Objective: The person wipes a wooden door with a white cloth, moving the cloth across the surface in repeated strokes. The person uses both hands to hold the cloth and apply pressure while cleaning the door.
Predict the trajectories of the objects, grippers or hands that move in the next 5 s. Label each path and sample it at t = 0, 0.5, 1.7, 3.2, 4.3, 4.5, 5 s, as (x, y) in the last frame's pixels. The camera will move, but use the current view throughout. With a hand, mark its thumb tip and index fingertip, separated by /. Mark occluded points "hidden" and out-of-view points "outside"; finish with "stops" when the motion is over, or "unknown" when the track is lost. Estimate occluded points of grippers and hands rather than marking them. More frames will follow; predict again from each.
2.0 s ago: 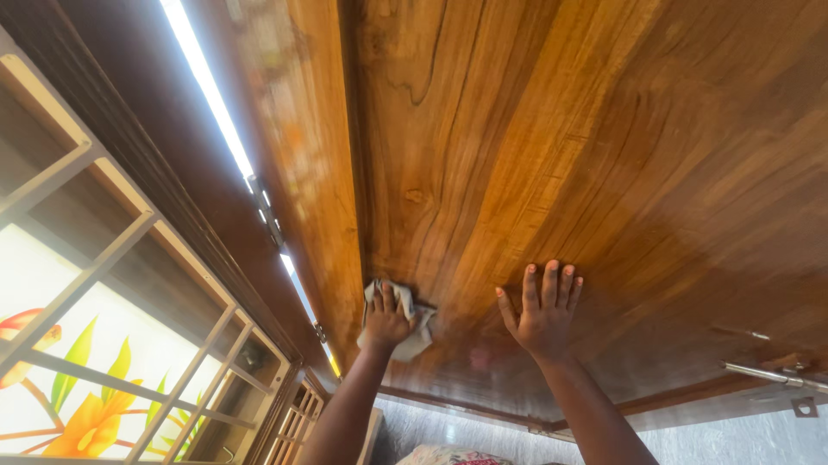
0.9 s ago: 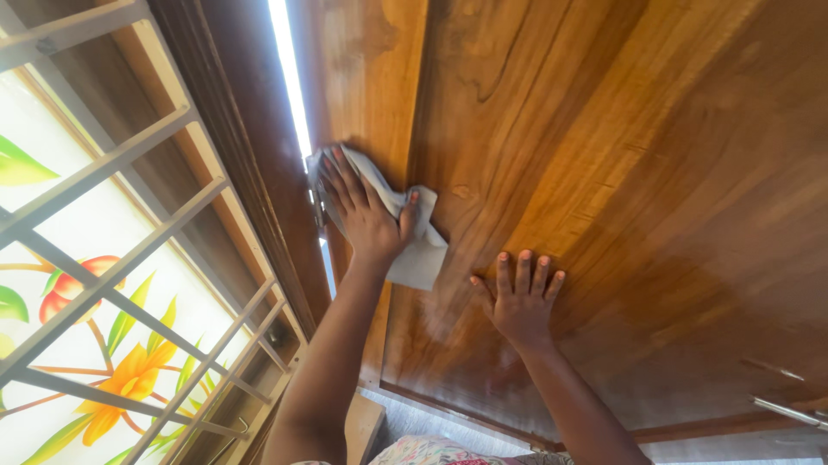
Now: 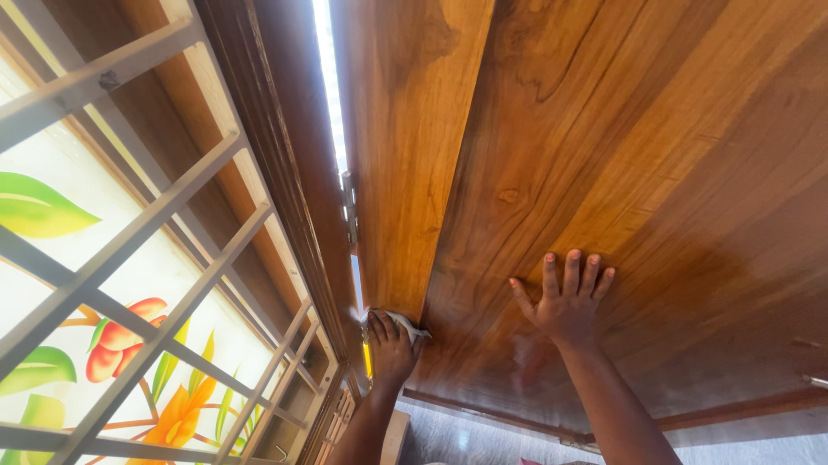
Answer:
white cleaning cloth: (395, 331) (404, 227) (399, 316) (402, 325) (404, 300) (402, 324) (466, 255)
left hand: (424, 337)/(398, 318) (448, 214)/(419, 180) (426, 324)/(408, 305) (427, 339)/(411, 318) (436, 306)/(412, 280) (429, 330)/(409, 314) (523, 272)/(499, 231)
right hand: (513, 282)/(550, 257) (510, 282)/(545, 256) (515, 282)/(551, 257) (517, 284)/(554, 259) (515, 286)/(553, 263) (516, 287)/(554, 263) (535, 325)/(574, 290)

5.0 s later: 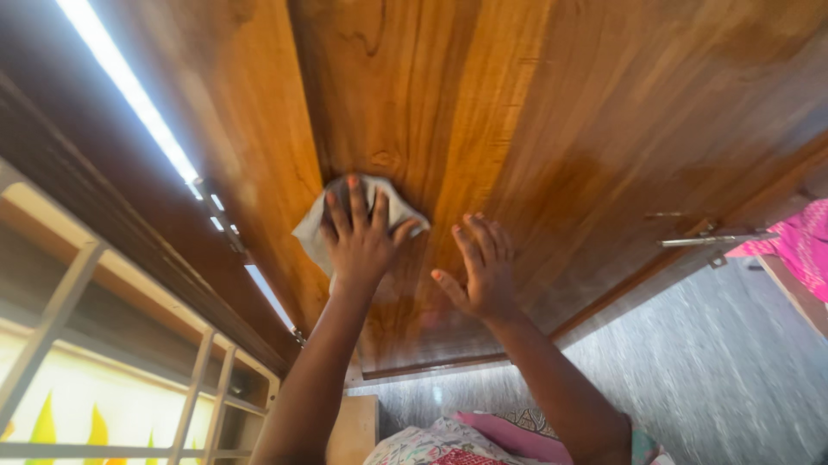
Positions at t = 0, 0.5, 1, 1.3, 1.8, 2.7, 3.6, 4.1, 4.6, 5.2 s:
white cleaning cloth: (356, 226) (414, 201) (414, 218) (414, 237) (403, 197) (397, 245) (385, 193) (384, 227) (399, 286) (434, 228)
left hand: (415, 225)/(380, 193) (479, 203)/(440, 161) (447, 225)/(428, 190) (412, 250)/(388, 219) (333, 256)/(313, 234) (361, 225)/(309, 198) (324, 252)/(287, 222) (320, 256)/(286, 226) (325, 254)/(288, 225) (368, 249)/(337, 227)
right hand: (434, 271)/(457, 227) (429, 273)/(457, 219) (420, 257)/(461, 213) (411, 244)/(454, 198) (357, 203)/(397, 155) (388, 235)/(426, 199) (320, 178)/(383, 135) (323, 228)/(323, 188) (351, 299)/(349, 275) (376, 224)/(404, 171)

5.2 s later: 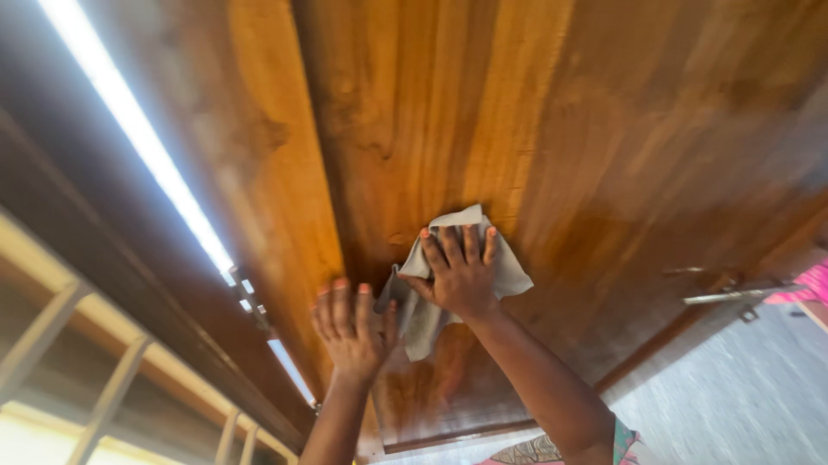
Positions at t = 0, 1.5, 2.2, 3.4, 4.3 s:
white cleaning cloth: (453, 278) (635, 247) (702, 251) (730, 241) (659, 301)
left hand: (393, 300)/(366, 281) (564, 209)/(557, 168) (562, 210)/(551, 170) (531, 262)/(520, 234) (536, 264)/(524, 237)
right hand: (400, 277)/(424, 228) (597, 234)/(654, 196) (735, 210)/(784, 205) (746, 200)/(802, 198) (636, 298)/(682, 269)

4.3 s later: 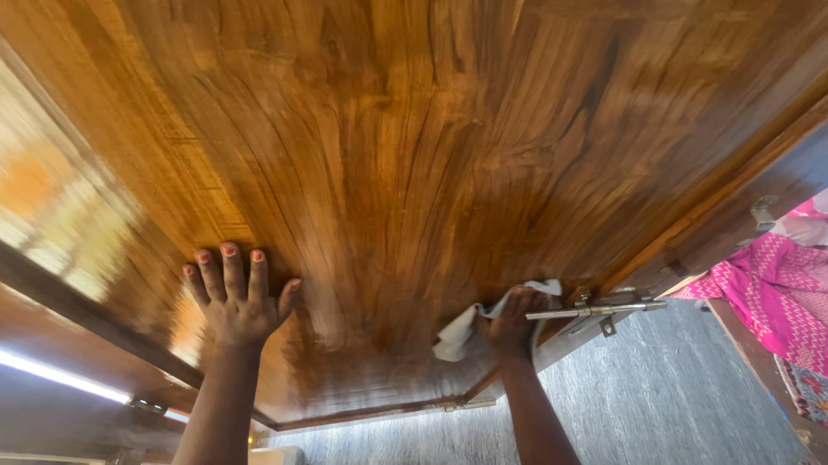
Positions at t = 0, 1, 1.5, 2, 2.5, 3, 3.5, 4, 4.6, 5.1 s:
white cleaning cloth: (495, 316) (372, 300) (521, 271) (309, 299) (247, 310) (118, 297) (117, 312) (201, 359) (86, 259) (203, 375)
left hand: (296, 280)/(256, 250) (293, 298)/(266, 272) (290, 299)/(260, 274) (244, 359)/(223, 330) (252, 368)/(207, 321) (192, 284)/(72, 267) (231, 299)/(78, 272) (246, 364)/(220, 330) (151, 242)/(56, 196) (240, 376)/(230, 344)
right hand: (475, 311)/(523, 284) (320, 312)/(335, 268) (534, 221)/(592, 214) (250, 288)/(304, 247) (208, 316)/(228, 271) (217, 309)/(228, 281) (224, 310)/(240, 288) (232, 318)/(244, 285) (222, 293)/(239, 258) (228, 297)/(237, 264)

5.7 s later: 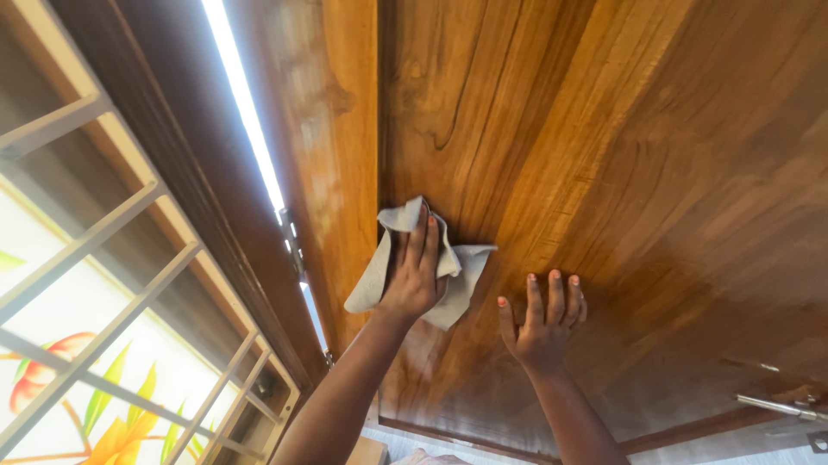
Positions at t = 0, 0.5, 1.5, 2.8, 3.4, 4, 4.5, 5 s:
white cleaning cloth: (417, 265) (352, 253) (360, 342) (362, 347) (352, 232) (363, 342) (356, 318) (340, 239)
left hand: (445, 268)/(427, 224) (389, 222)/(325, 189) (388, 334)/(346, 312) (387, 349)/(351, 324) (387, 207)/(338, 164) (391, 333)/(359, 309) (393, 312)/(347, 280) (386, 230)/(335, 181)

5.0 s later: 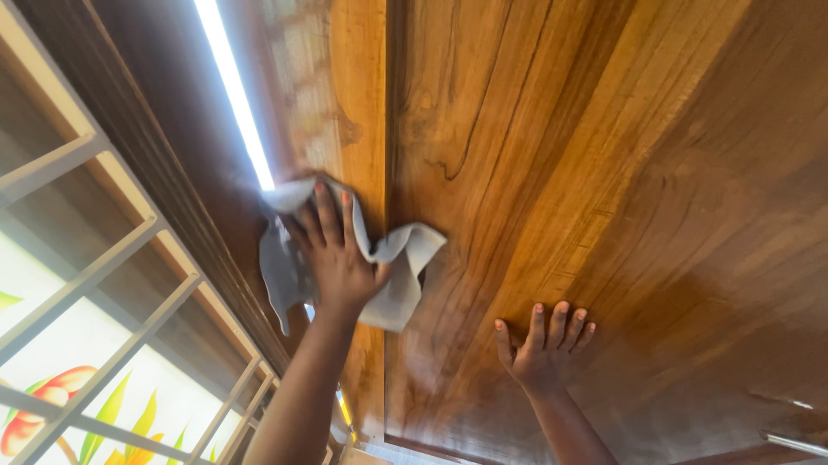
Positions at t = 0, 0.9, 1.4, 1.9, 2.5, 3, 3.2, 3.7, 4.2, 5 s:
white cleaning cloth: (347, 256) (363, 350) (354, 245) (366, 361) (434, 266) (445, 342) (425, 372) (460, 323) (472, 316) (456, 307)
left hand: (395, 247)/(343, 196) (387, 356)/(361, 318) (388, 232)/(351, 178) (397, 356)/(370, 329) (495, 267)/(448, 198) (500, 344)/(466, 287) (475, 384)/(454, 343) (509, 338)/(481, 284) (517, 332)/(488, 272) (377, 293)/(359, 258)
right hand: (500, 323)/(541, 304) (502, 325)/(543, 308) (503, 326)/(544, 308) (506, 327)/(547, 310) (503, 324)/(543, 306) (514, 381)/(537, 366) (485, 408)/(496, 393) (477, 417)/(487, 397) (495, 384)/(532, 327) (403, 296)/(414, 260)

